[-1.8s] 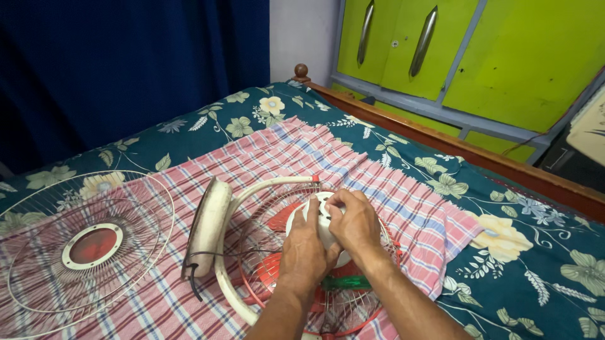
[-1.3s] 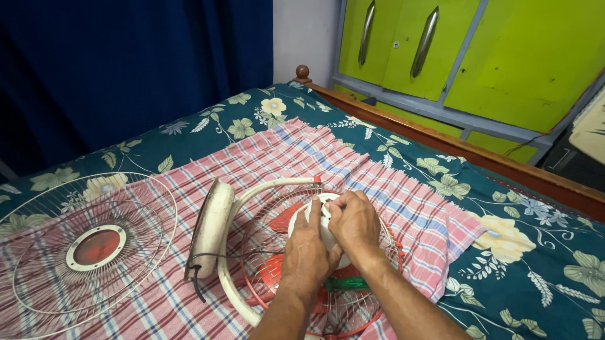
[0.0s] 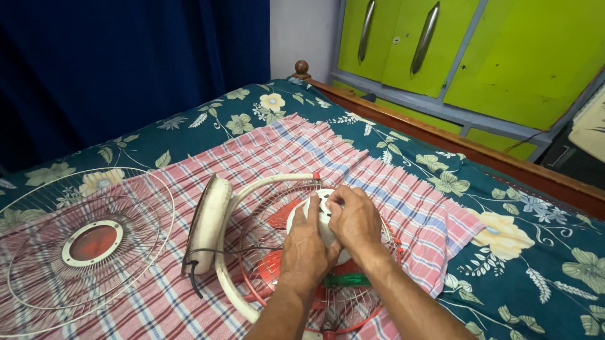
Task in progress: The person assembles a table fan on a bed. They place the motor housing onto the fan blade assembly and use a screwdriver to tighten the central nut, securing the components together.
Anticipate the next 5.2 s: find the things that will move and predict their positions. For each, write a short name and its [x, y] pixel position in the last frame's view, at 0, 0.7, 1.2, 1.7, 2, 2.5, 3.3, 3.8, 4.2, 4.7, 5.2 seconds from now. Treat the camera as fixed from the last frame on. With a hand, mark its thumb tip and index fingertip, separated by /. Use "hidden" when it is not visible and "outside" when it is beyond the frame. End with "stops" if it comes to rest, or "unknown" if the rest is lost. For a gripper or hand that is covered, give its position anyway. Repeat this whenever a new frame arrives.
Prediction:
green-handled screwdriver: [341, 280] [341, 280] [341, 280] [333, 281] [328, 281] [336, 255] [346, 155] [342, 155] stops
left hand: [337, 245]/[313, 193] [336, 246]/[312, 193] [336, 240]/[312, 195] [345, 271]/[314, 207] [343, 303]/[306, 235] [346, 286]/[316, 208] [340, 231]/[325, 183] [340, 230]/[327, 187] [344, 231]/[324, 184] [348, 265]/[320, 191] [350, 263]/[320, 194]
right hand: [330, 203]/[334, 202] [328, 203]/[336, 205] [328, 204]/[335, 205] [348, 243]/[350, 235] [336, 282]/[337, 269] [344, 263]/[346, 249] [339, 132]/[350, 119] [335, 135]/[338, 122] [339, 136]/[333, 130] [341, 134]/[337, 128] [342, 132]/[338, 125]

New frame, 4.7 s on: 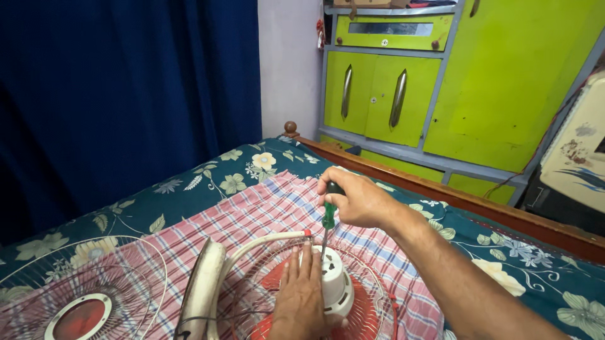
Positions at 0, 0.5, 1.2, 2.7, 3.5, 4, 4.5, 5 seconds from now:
left hand: [343, 326]/[311, 249] [345, 324]/[312, 252] [345, 339]/[307, 251] [346, 329]/[312, 250] outside/[308, 249] outside/[307, 250] [354, 309]/[305, 223] [354, 300]/[300, 224]
right hand: [327, 197]/[323, 191] [327, 195]/[324, 189] [314, 195]/[317, 189] [319, 199]/[325, 185] [318, 197]/[335, 200] [327, 205]/[339, 191] [331, 205]/[342, 189] [313, 204]/[320, 189]

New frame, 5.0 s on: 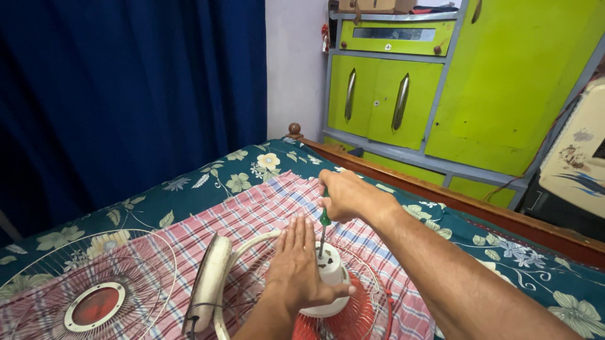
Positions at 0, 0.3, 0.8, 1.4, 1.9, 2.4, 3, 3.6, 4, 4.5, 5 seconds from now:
left hand: [354, 292]/[303, 220] [351, 289]/[299, 222] [356, 286]/[303, 221] [356, 289]/[304, 223] [352, 285]/[299, 224] [347, 282]/[293, 220] [347, 279]/[292, 221] [347, 277]/[292, 221] [346, 280]/[292, 222] [348, 293]/[300, 229] [339, 278]/[310, 242]
right hand: [316, 201]/[323, 187] [323, 196]/[335, 187] [319, 200]/[331, 193] [324, 197]/[338, 194] [322, 196]/[334, 191] [321, 198]/[334, 191] [323, 202]/[339, 197] [323, 202]/[343, 190] [319, 201]/[335, 188] [324, 204]/[344, 203] [324, 205]/[339, 189]

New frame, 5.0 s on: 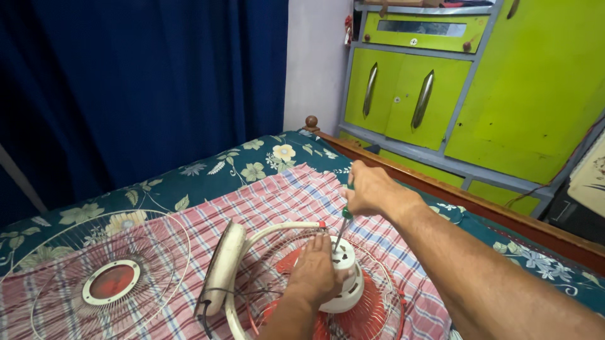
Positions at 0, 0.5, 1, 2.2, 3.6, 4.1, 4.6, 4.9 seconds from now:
left hand: [351, 271]/[323, 232] [361, 276]/[328, 235] [359, 325]/[326, 238] [360, 272]/[317, 205] [229, 207]/[312, 178] [249, 204]/[326, 179] [380, 260]/[329, 184] [377, 261]/[317, 186]
right hand: [341, 196]/[357, 180] [336, 194]/[348, 185] [341, 194]/[355, 184] [339, 196]/[350, 185] [353, 196]/[363, 188] [352, 198]/[363, 188] [346, 198]/[356, 186] [336, 194]/[348, 187]

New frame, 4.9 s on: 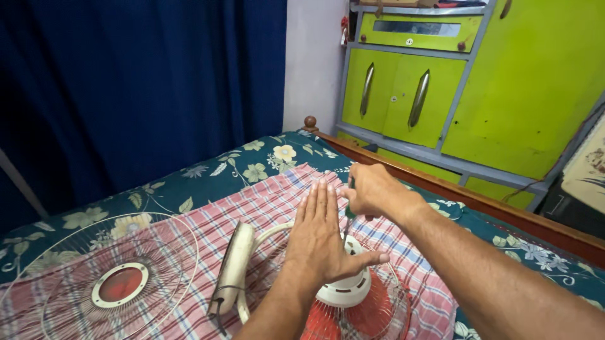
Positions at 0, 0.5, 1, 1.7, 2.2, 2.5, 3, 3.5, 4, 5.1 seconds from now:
left hand: [387, 260]/[326, 186] [382, 263]/[323, 194] [346, 237]/[329, 195] [339, 224]/[334, 224] [343, 224]/[339, 212] [372, 241]/[326, 189] [384, 256]/[329, 194] [385, 259]/[328, 195] [388, 256]/[326, 191] [376, 273]/[325, 202]
right hand: [344, 194]/[355, 187] [345, 196]/[363, 190] [354, 195]/[367, 189] [359, 197]/[370, 191] [357, 196]/[369, 190] [357, 196]/[368, 190] [352, 196]/[366, 187] [348, 200]/[358, 186] stops

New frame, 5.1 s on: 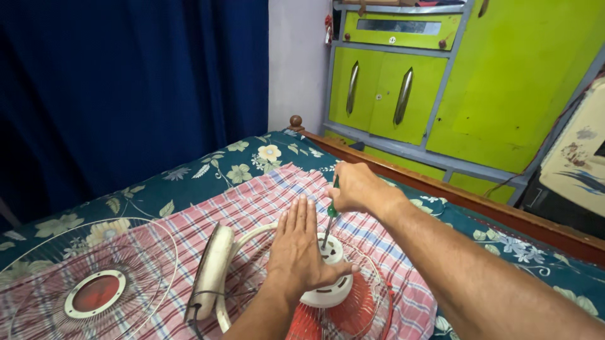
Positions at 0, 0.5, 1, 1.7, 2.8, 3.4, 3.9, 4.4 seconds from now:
green-handled screwdriver: [333, 210] [332, 211] [333, 211] [330, 224] [333, 211] stops
left hand: [356, 270]/[304, 201] [354, 269]/[305, 202] [346, 269]/[304, 202] [344, 270]/[305, 204] [340, 281]/[306, 220] [332, 261]/[319, 230] [332, 260]/[320, 233] [343, 293]/[312, 228]
right hand: [328, 194]/[340, 181] [327, 196]/[338, 184] [327, 195]/[341, 178] [331, 197]/[349, 176] [326, 197]/[342, 185] [324, 199]/[329, 187] [322, 195]/[333, 185] [326, 194]/[336, 183]

